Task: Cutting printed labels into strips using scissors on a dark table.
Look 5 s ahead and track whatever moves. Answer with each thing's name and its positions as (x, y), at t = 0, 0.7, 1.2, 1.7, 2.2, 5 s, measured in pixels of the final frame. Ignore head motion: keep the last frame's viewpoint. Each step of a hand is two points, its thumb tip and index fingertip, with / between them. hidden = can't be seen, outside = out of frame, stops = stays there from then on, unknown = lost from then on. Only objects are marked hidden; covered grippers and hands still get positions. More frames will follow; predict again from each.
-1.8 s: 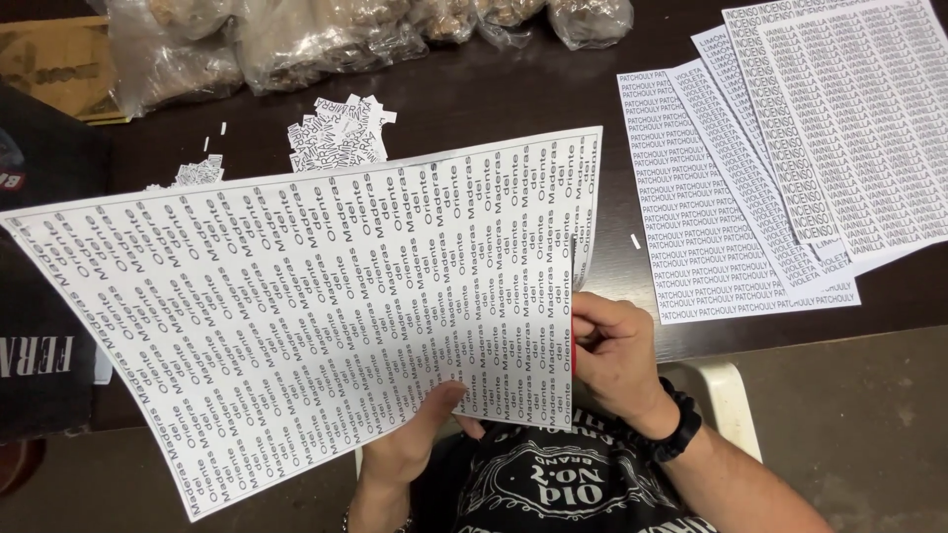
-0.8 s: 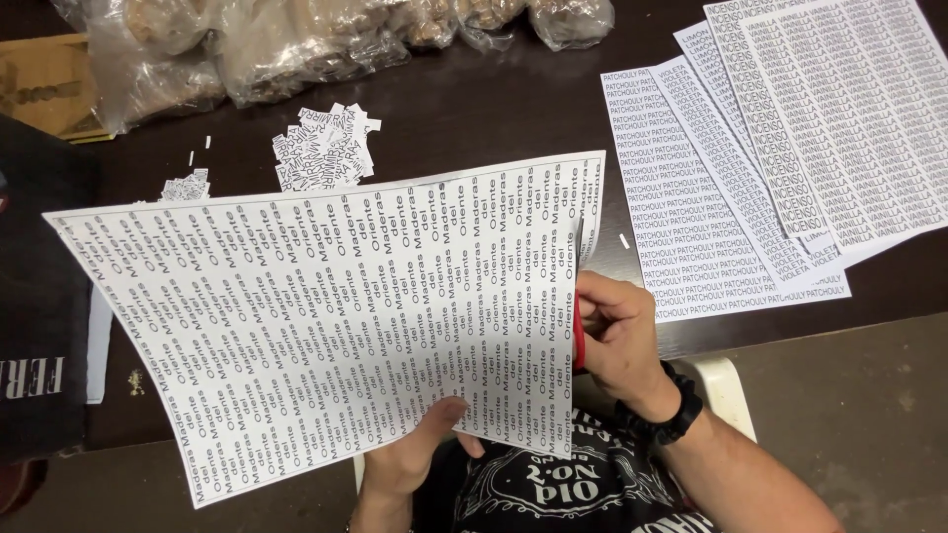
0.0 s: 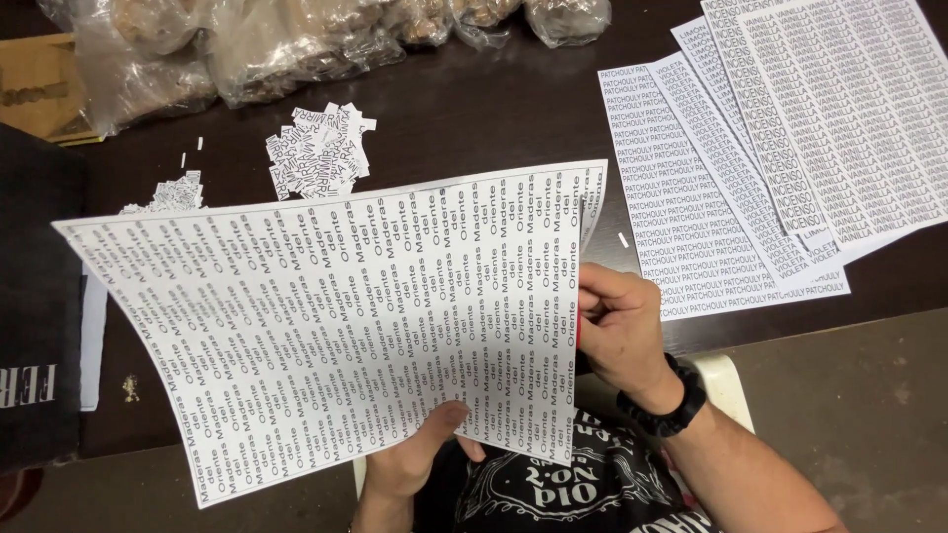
Maderas del Oriente label sheet: (363, 318) (371, 318) (286, 299) (256, 276) (262, 277) (267, 307)
red-handled scissors: (579, 281) (582, 252) (622, 263) (523, 374) (525, 359) (527, 359)
left hand: (467, 424)/(446, 381) (466, 415)/(437, 364) (437, 368)/(434, 364) (430, 347)/(444, 342) (451, 353)/(459, 343) (443, 380)/(456, 401)
right hand: (542, 313)/(538, 270) (548, 287)/(544, 240) (596, 286)/(568, 262) (508, 414)/(494, 370) (512, 400)/(494, 361) (508, 401)/(493, 365)

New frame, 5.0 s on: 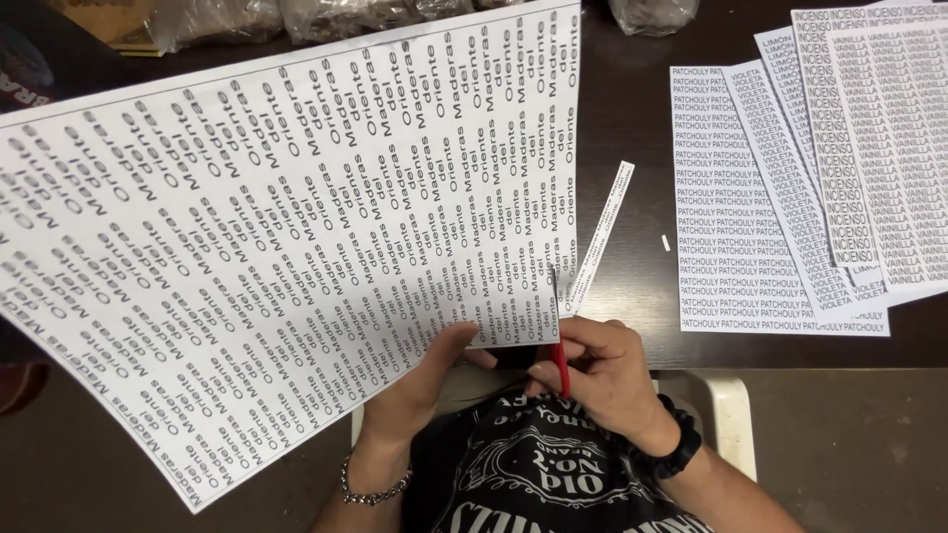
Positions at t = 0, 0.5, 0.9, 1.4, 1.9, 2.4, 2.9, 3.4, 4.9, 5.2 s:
Maderas del Oriente label sheet: (318, 230) (333, 227) (343, 242) (338, 237) (338, 244) (345, 266) (347, 273) (405, 187) (436, 253) (437, 253)
red-handled scissors: (560, 333) (571, 327) (580, 327) (576, 322) (581, 312) (582, 324) (592, 329) (632, 281) (618, 297) (617, 294)
left hand: (473, 337)/(480, 360) (485, 332)/(492, 340) (494, 345)/(499, 345) (489, 345)/(495, 349) (483, 351)/(500, 342) (485, 366)/(495, 358) (485, 376)/(485, 373) (337, 311)/(312, 281) (336, 286)/(323, 292) (337, 286)/(301, 342)
right hand: (533, 370)/(523, 333) (538, 359)/(528, 324) (541, 358)/(535, 319) (538, 349)/(535, 315) (541, 346)/(539, 309) (543, 350)/(540, 310) (550, 351)/(552, 307) (594, 303)/(597, 252) (585, 323)/(580, 277) (579, 327)/(582, 274)

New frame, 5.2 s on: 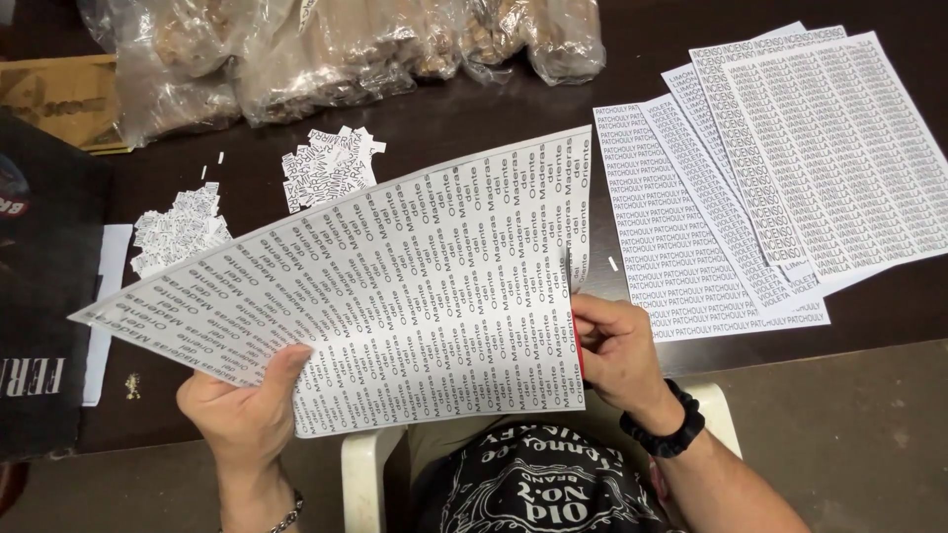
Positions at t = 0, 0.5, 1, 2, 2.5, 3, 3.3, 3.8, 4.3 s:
Maderas del Oriente label sheet: (400, 303) (401, 316) (401, 320) (419, 328) (419, 331) (378, 272) (309, 234) (323, 233) (327, 235)
red-handled scissors: (573, 315) (578, 317) (580, 313) (585, 293) (586, 279) (586, 236) (579, 323) (544, 346) (542, 351)
printed paper label strip: hidden hidden hidden hidden hidden (595, 175) (571, 228) stops
left hand: (305, 350)/(274, 412) (306, 352)/(280, 400) (308, 355)/(265, 420) (321, 359)/(296, 384) (324, 361)/(309, 339) (301, 331)/(284, 307) (248, 309)/(224, 286) (256, 310)/(226, 380) (259, 314)/(229, 381)
right hand: (543, 353)/(538, 302) (545, 350)/(539, 302) (548, 348)/(541, 297) (552, 331)/(546, 289) (554, 315)/(547, 274) (560, 265)/(553, 239) (567, 363)/(541, 326) (529, 389)/(514, 349) (530, 391)/(513, 355)

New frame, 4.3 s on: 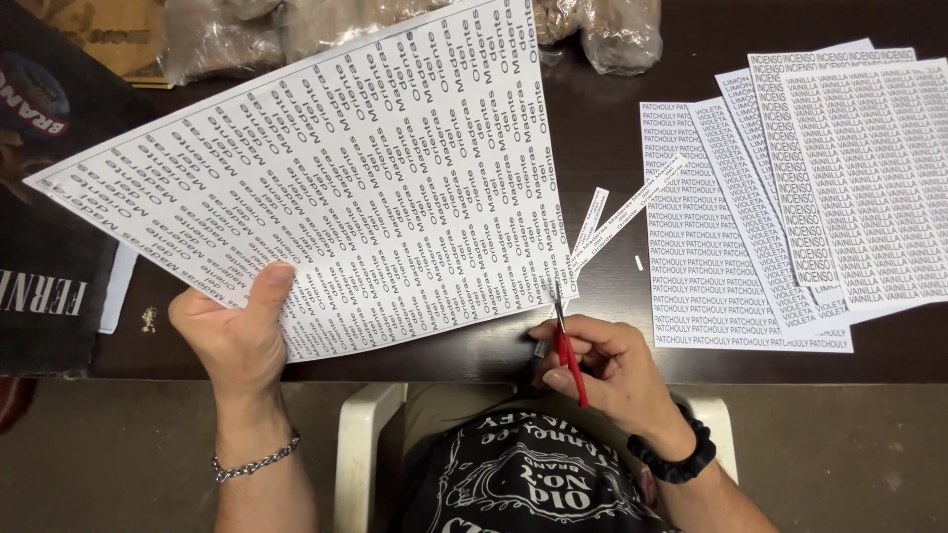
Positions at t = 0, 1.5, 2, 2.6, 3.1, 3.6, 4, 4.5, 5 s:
Maderas del Oriente label sheet: (363, 192) (371, 203) (388, 219) (401, 236) (412, 250) (419, 259) (426, 267) (433, 285) (439, 301)
red-handled scissors: (563, 338) (566, 330) (575, 329) (579, 323) (584, 321) (587, 319) (588, 316) (596, 309) (603, 307)
left hand: (288, 261)/(251, 324) (294, 265)/(235, 340) (309, 273)/(254, 340) (307, 282)/(300, 275) (315, 287)/(308, 278) (321, 292)/(314, 283) (326, 297)/(319, 288) (339, 302)/(329, 291) (343, 308)/(334, 297)
right hand: (546, 376)/(533, 338) (544, 367)/(536, 343) (548, 365)/(539, 343) (546, 358)/(542, 323) (544, 353)/(542, 314) (547, 350)/(543, 318) (554, 348)/(549, 314) (558, 342)/(553, 303) (567, 333)/(559, 290)

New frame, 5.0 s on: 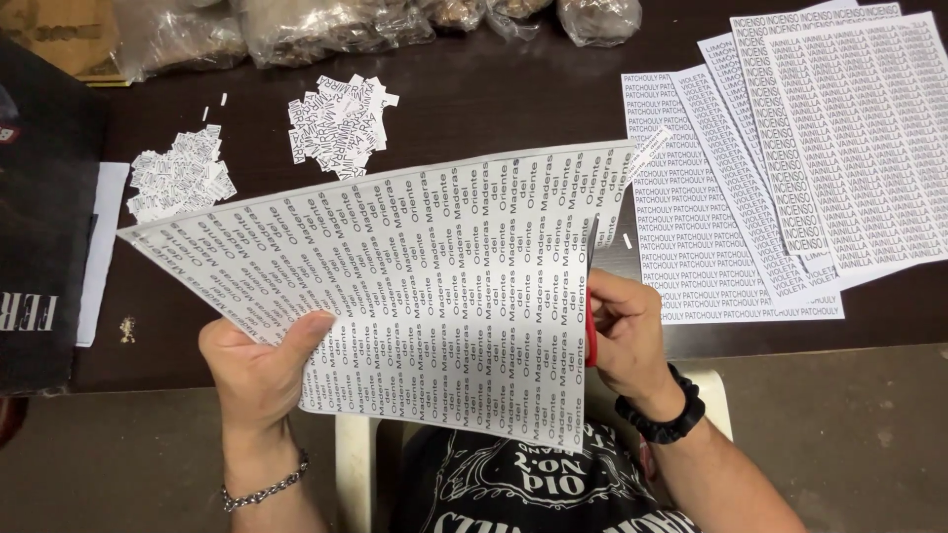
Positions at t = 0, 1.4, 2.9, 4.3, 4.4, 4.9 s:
Maderas del Oriente label sheet: (422, 296) (422, 313) (319, 194) (322, 202) (323, 203) (330, 205)
red-handled scissors: (590, 293) (598, 269) (541, 328) stops
left hand: (322, 311)/(313, 300) (318, 301)/(309, 309) (262, 265)/(217, 350) (259, 268)/(218, 348) (263, 272)/(226, 348) (266, 274)/(222, 342)
right hand: (554, 323)/(544, 279) (557, 301)/(554, 261) (523, 373)/(512, 333) stops

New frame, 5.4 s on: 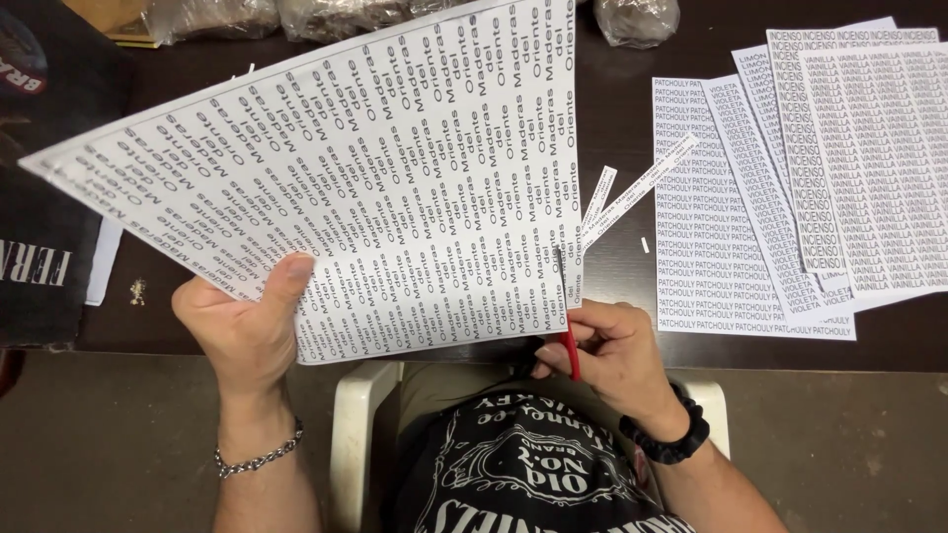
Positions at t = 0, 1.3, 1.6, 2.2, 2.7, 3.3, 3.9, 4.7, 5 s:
Maderas del Oriente label sheet: (378, 195) (398, 214) (416, 228) (427, 242) (436, 257) (441, 268) (446, 275) (451, 287) (451, 299)
red-handled scissors: (566, 314) (582, 312) (590, 312) (594, 304) (599, 295) (605, 289) (610, 286) (620, 268) (627, 267)
left hand: (309, 255)/(255, 323) (316, 287)/(304, 271) (323, 292)/(311, 275) (336, 297)/(321, 280) (345, 302)/(330, 282) (358, 305)/(340, 283) (364, 310)/(347, 286) (368, 314)/(353, 291) (377, 313)/(362, 286)
right hand: (539, 357)/(540, 350) (545, 352)/(545, 321) (549, 344)/(547, 306) (556, 338)/(550, 302) (563, 328)/(559, 293) (562, 318)/(562, 289) (568, 315)/(568, 287) (570, 302)/(573, 280) (580, 300)/(581, 279)

